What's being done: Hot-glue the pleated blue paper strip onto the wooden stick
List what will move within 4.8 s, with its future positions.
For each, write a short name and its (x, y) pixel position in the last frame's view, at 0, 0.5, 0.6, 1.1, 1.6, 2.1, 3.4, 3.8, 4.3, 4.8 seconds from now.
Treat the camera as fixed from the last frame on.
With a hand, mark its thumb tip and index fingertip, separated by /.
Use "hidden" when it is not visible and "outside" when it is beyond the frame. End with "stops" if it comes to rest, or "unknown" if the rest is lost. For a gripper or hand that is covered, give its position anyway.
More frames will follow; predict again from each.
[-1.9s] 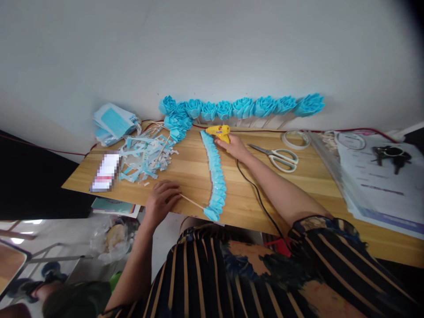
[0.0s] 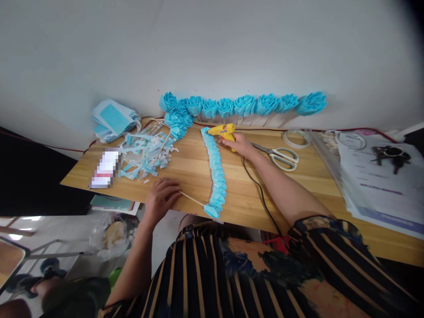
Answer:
right hand: (220, 141)/(218, 139) (221, 140)/(219, 138) (221, 141)/(219, 139) (223, 137)/(221, 134) (224, 142)/(222, 139) (224, 143)/(221, 141) (227, 145)/(223, 142) (227, 147)/(224, 146) stops

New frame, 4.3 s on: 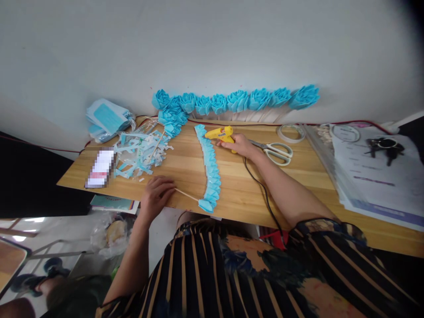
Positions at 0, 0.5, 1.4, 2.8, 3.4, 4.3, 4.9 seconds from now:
yellow hot glue gun: (222, 134) (221, 134) (225, 135) (227, 136) (226, 137) (230, 140) (229, 144)
right hand: (219, 145)/(219, 143) (219, 145)/(219, 143) (225, 146)/(222, 145) (228, 148)/(225, 147) (227, 149)/(224, 148) (229, 152)/(227, 149) (229, 156)/(224, 154)

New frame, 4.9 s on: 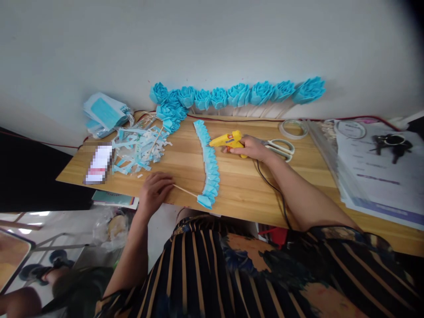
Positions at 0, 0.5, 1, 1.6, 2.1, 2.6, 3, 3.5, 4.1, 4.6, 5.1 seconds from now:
right hand: (228, 152)/(224, 151) (229, 151)/(224, 151) (234, 151)/(229, 151) (232, 155)/(227, 153) (232, 154)/(227, 153) (231, 155)/(226, 153) (233, 154)/(230, 154) stops

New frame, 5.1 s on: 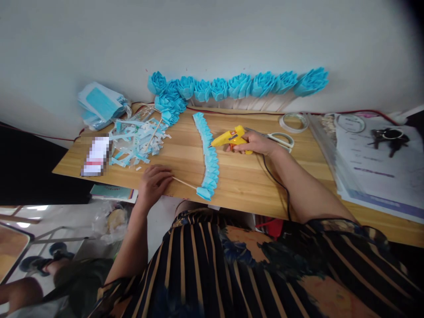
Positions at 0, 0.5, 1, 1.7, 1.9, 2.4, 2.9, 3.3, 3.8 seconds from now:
yellow hot glue gun: (232, 137) (234, 135) (233, 142) (234, 142) (232, 143) (240, 128) (235, 122) (217, 109) (217, 113)
right hand: (232, 150)/(231, 150) (234, 148)/(231, 148) (235, 154)/(231, 154) (236, 154)/(232, 155) (235, 156)/(231, 155) (238, 140)/(235, 139) (230, 135)/(228, 128) (211, 123)/(212, 118) (211, 125)/(213, 122)

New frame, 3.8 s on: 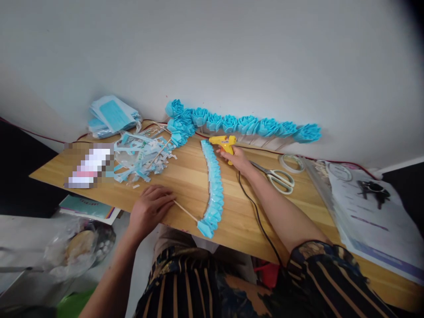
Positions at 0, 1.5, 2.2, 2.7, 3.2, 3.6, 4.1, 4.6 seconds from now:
yellow hot glue gun: (225, 143) (225, 144) (228, 145) (228, 148) (230, 150) (231, 153) (232, 155) (237, 155)
right hand: (218, 152)/(219, 150) (220, 153)/(219, 151) (223, 155)/(221, 151) (224, 159)/(221, 155) (228, 162)/(224, 158) (230, 165)/(229, 162) (232, 167)/(230, 163) (234, 168)/(232, 164)

